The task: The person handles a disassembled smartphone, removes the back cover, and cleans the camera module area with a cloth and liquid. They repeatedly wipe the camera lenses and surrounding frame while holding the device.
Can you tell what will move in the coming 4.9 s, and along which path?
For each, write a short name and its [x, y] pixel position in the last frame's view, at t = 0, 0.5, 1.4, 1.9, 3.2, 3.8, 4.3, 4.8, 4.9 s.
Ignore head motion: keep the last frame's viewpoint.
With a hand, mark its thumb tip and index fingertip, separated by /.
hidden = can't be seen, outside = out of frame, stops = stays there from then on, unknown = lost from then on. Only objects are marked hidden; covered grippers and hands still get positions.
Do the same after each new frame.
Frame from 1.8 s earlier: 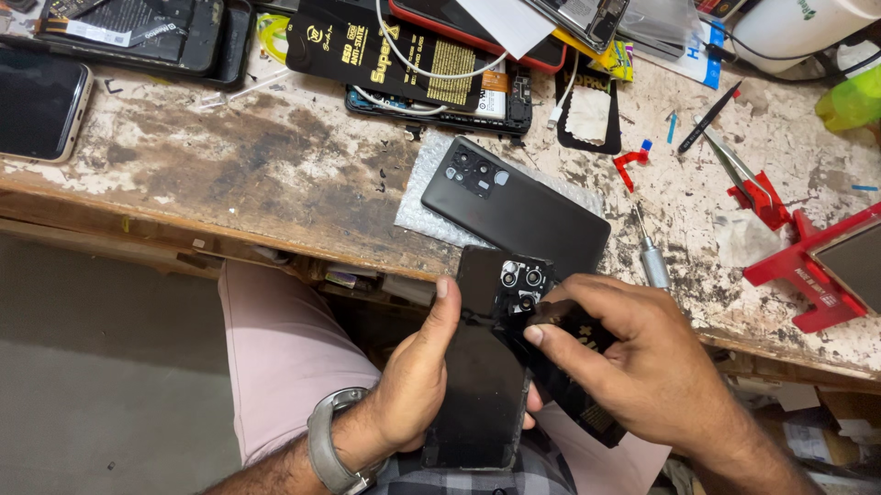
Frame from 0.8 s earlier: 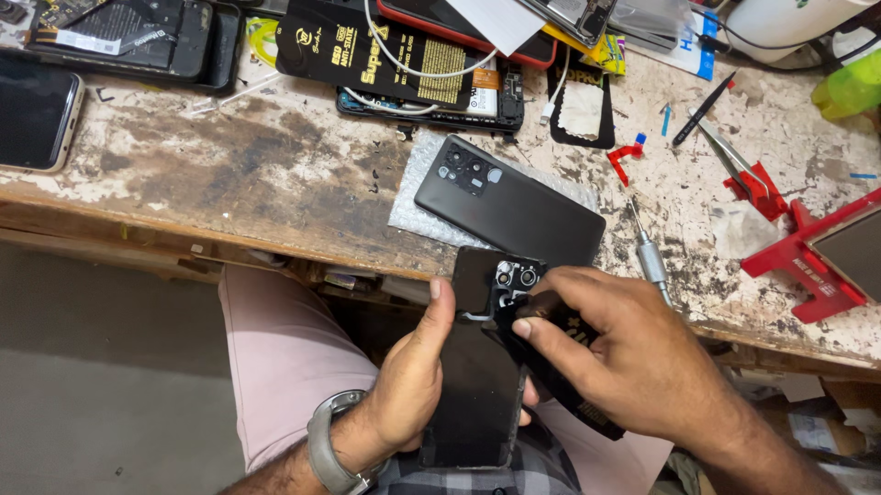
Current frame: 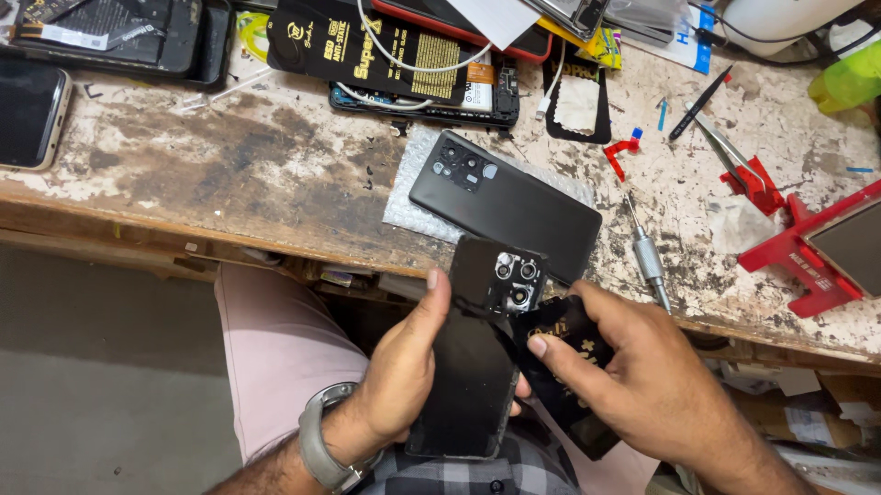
black smartphone with exposed cameras: [476, 349] [480, 334] [486, 327] [490, 323] [486, 322] [502, 346] [500, 351] stops
black card with gold OG+ lettering: [571, 375] [569, 359] [568, 364] [576, 371] [572, 414] [608, 401] stops
left hand: [427, 273]/[516, 310] [476, 341]/[498, 333] [477, 328]/[496, 315] [483, 329]/[500, 329] [477, 329]/[495, 328] [498, 353]/[518, 344] [500, 358]/[516, 346] stops
right hand: [536, 346]/[537, 327] [540, 331]/[544, 327] [543, 337]/[541, 328] [547, 335]/[552, 330] [543, 352]/[539, 344] [556, 337]/[556, 328] [539, 335]/[538, 323] [532, 339]/[536, 325] [532, 338]/[535, 327]

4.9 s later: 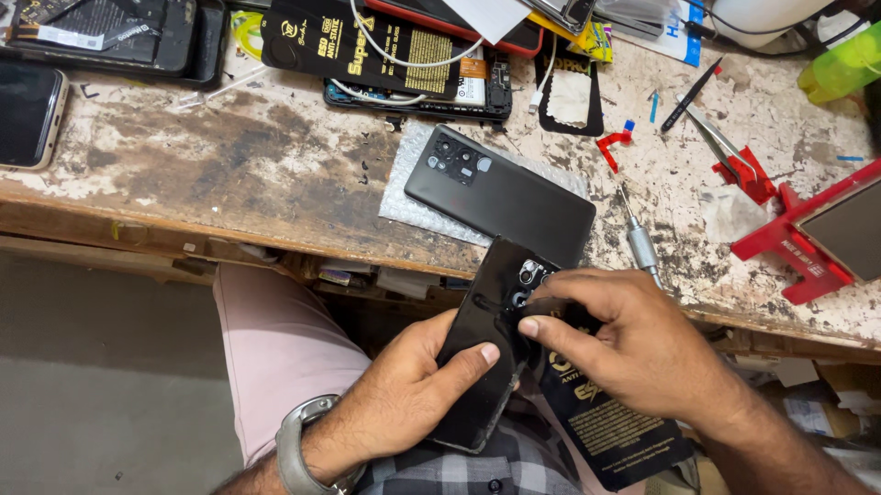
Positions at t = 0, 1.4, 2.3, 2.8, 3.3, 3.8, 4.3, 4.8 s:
black smartphone with exposed cameras: [490, 345] [474, 348] [474, 356] [474, 358] [475, 360] [474, 362] [494, 403] [499, 373]
black card with gold OG+ lettering: [596, 389] [583, 385] [581, 394] [579, 394] [577, 396] [574, 396] [615, 369] [670, 332]
left hand: [492, 352]/[508, 340] [481, 353]/[500, 339] [482, 362]/[501, 344] [482, 364]/[500, 341] [484, 368]/[503, 339] [485, 370]/[501, 350] [527, 421]/[528, 401] [496, 386]/[508, 377]
right hand: [526, 329]/[530, 318] [506, 328]/[510, 308] [501, 331]/[502, 309] [498, 331]/[501, 312] [495, 331]/[498, 312] [492, 332]/[493, 314] [459, 354]/[467, 334] [656, 253]/[657, 240]

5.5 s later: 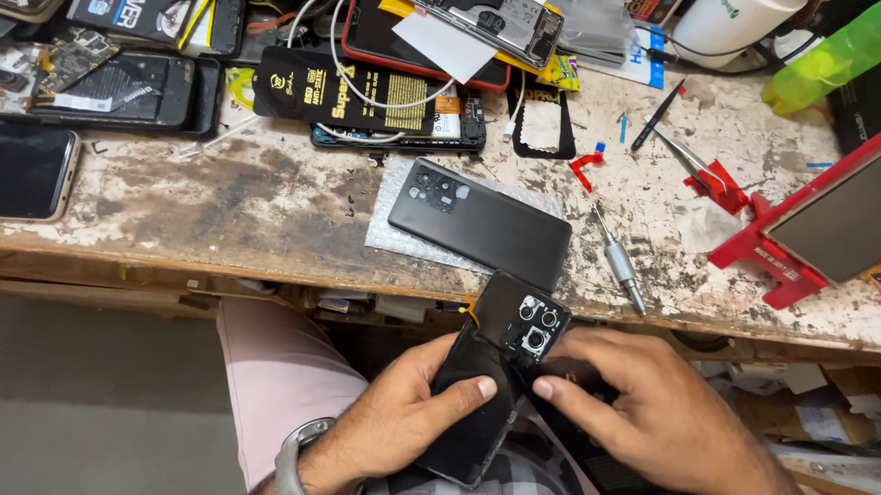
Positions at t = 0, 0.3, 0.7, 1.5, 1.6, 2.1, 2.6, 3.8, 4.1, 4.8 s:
black smartphone with exposed cameras: [494, 378] [493, 376] [492, 375] [487, 377] [488, 377] [502, 361] [490, 355] [448, 313] [447, 329] [453, 338]
black card with gold OG+ lettering: [585, 406] [587, 409] [588, 412] [664, 234] stops
left hand: [488, 385]/[502, 364] [485, 389]/[479, 305] [485, 388]/[470, 281] [480, 394]/[464, 272] [485, 390]/[466, 271] [495, 375]/[495, 288] [487, 358]/[490, 296] [428, 281]/[440, 282] [459, 302]/[471, 302] [468, 311]/[480, 310]
right hand: [545, 396]/[539, 368] [552, 398]/[549, 370] [557, 400]/[549, 372] [665, 166]/[709, 116] [645, 172]/[671, 137] [508, 298]/[509, 285] [522, 290]/[497, 263] [485, 320]/[487, 296] [480, 323]/[485, 312] [480, 348]/[480, 338]

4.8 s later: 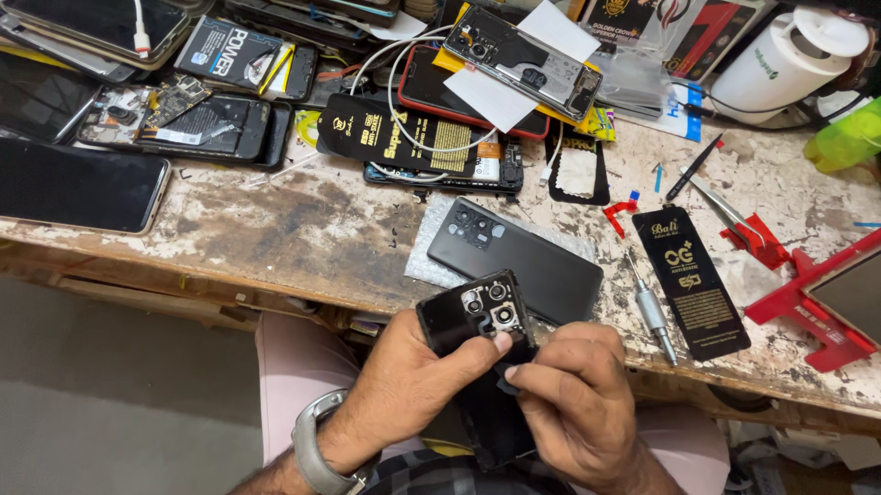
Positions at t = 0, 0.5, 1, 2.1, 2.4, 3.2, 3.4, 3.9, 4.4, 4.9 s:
black smartphone with exposed cameras: [486, 368] [474, 376] [474, 381] [472, 392] [471, 395] [463, 386] stops
left hand: [502, 344]/[513, 344] [490, 358]/[500, 344] [492, 359]/[496, 348] [491, 368]/[493, 357] [490, 371]/[493, 356] [483, 363]/[488, 349] [483, 372]/[489, 355] [469, 360]/[477, 336] [473, 362]/[478, 344] [475, 362]/[478, 348]
right hand: [512, 381]/[512, 370] [507, 386]/[521, 355] [504, 391]/[505, 371] [494, 409]/[497, 398] [493, 411]/[493, 404] [483, 404]/[499, 387] [496, 403]/[497, 380] [479, 405]/[489, 373] [480, 404]/[476, 386] [478, 403]/[478, 384]

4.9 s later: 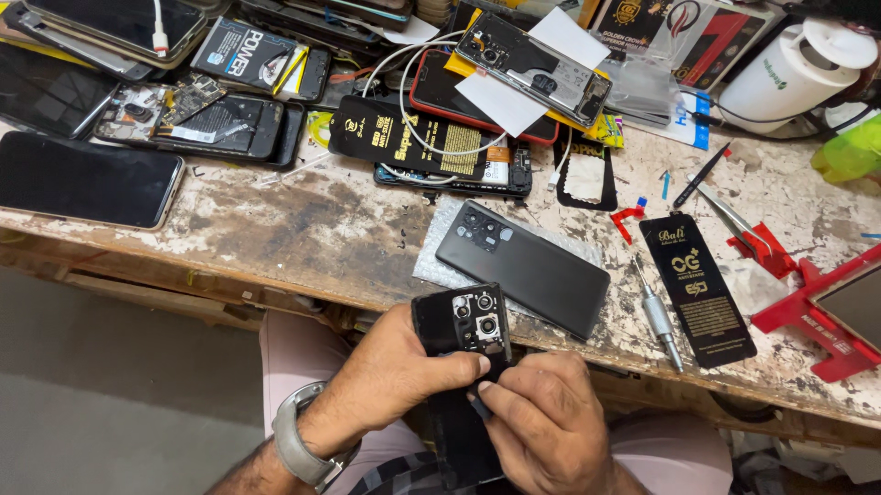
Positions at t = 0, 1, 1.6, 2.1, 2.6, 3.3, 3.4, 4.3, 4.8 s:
black smartphone with exposed cameras: [468, 382] [461, 382] [478, 373] [472, 384] [474, 390] [473, 402] stops
left hand: [482, 363]/[485, 350] [470, 357]/[480, 327] [417, 327]/[489, 339] [415, 336]/[507, 359] [427, 346]/[477, 347] [431, 351]/[487, 361] [430, 347]/[485, 360] [437, 355]/[487, 359] [440, 363]/[487, 373]
right hand: [484, 404]/[485, 385] [490, 399]/[489, 373] [502, 373]/[513, 358] [482, 389]/[493, 357] [482, 389]/[484, 377] [477, 411]/[477, 398] [472, 405]/[477, 391] [471, 402]/[480, 385] [464, 411]/[471, 402]

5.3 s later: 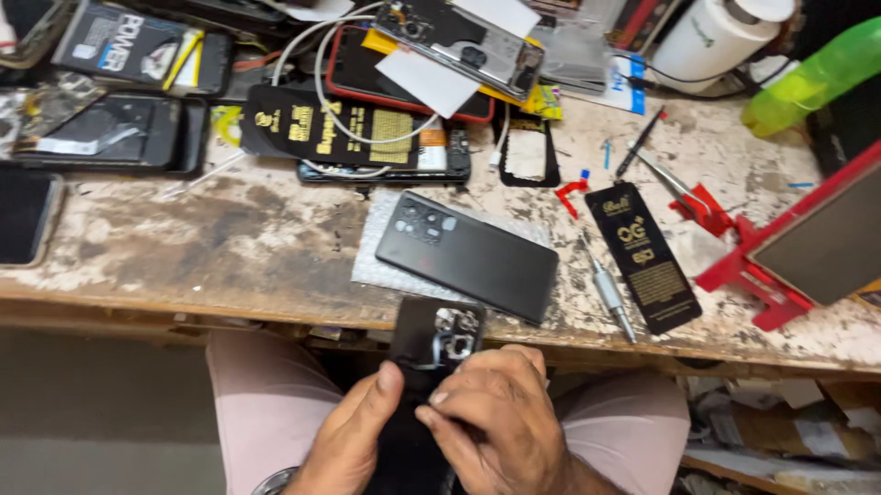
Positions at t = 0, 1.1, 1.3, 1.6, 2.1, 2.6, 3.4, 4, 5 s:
black smartphone with exposed cameras: [427, 399] [406, 372] [402, 367] [448, 371] [473, 377] [467, 377] [471, 384] [477, 388] [457, 380]
clear spray bottle of amber liquid: hidden outside outside [833, 306] [583, 440] [551, 435] [552, 449] [564, 446] [727, 385]
right hand: [422, 409]/[443, 397] outside outside [772, 234]/outside [541, 467]/[551, 362] [520, 463]/[503, 368] [522, 483]/[507, 376] [526, 476]/[511, 374] [681, 405]/[823, 315]

